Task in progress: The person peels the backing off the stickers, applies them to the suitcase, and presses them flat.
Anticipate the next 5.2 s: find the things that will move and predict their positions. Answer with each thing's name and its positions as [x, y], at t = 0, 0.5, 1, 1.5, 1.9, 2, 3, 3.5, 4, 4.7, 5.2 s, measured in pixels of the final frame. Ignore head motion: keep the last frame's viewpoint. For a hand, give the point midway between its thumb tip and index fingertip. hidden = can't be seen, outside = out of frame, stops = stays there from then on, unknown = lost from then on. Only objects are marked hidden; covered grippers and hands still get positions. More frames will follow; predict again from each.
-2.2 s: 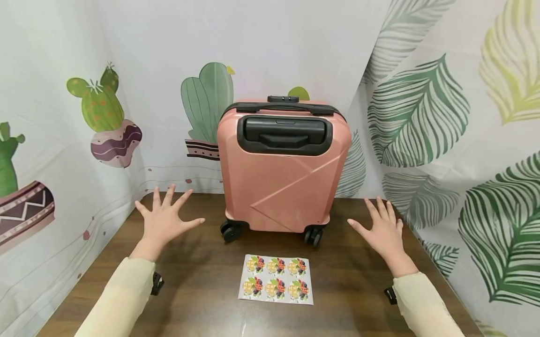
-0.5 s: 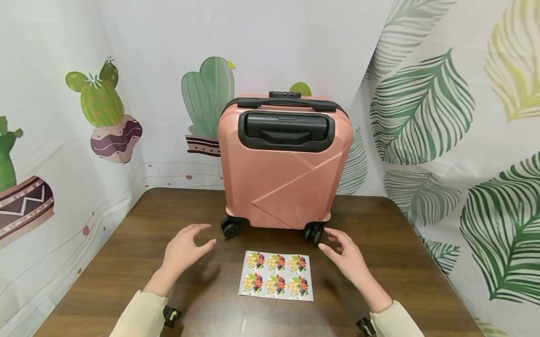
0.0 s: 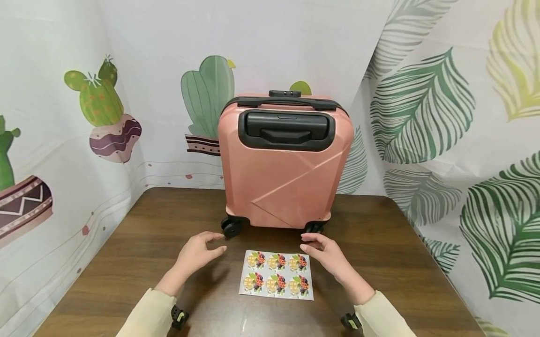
left hand: [224, 243] [235, 245] [243, 249] [247, 249] [249, 250] [249, 250] [251, 251] [248, 257] [248, 256] stops
right hand: [303, 243] [285, 246] [272, 250] [266, 252] [261, 252] [261, 252] [260, 256] stops

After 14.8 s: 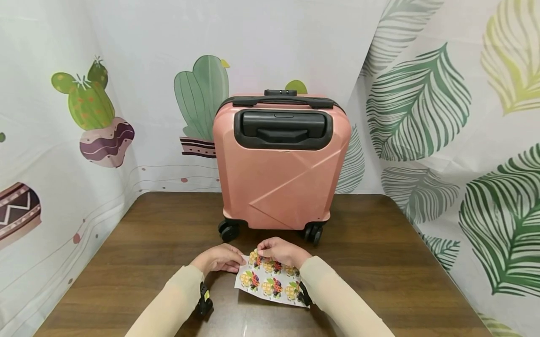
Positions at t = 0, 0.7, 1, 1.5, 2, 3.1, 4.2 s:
colorful fruit sticker: [256, 258] [259, 257] [258, 258] [253, 262] [253, 257] [251, 218] [251, 192]
right hand: [258, 254] [259, 251] [259, 253] [255, 256] [258, 252] [260, 220] [261, 195]

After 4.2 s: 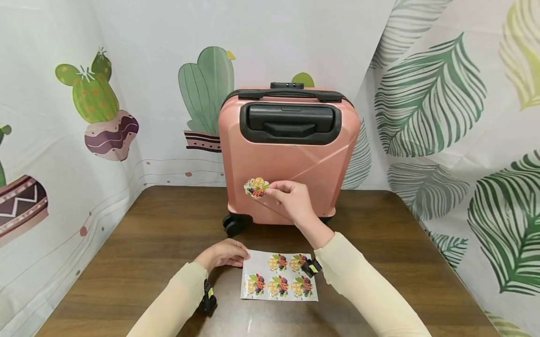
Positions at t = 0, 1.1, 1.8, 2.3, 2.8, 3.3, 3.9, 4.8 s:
colorful fruit sticker: [256, 187] [254, 171] [254, 169] stops
right hand: [267, 191] [264, 174] stops

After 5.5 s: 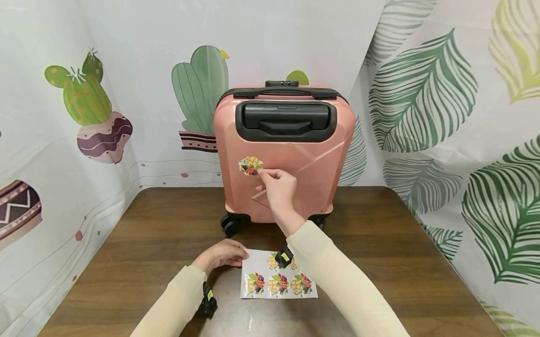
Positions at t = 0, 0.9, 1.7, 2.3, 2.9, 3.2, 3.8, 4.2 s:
right hand: [258, 170] [266, 187] [270, 225] [273, 247] [277, 252] stops

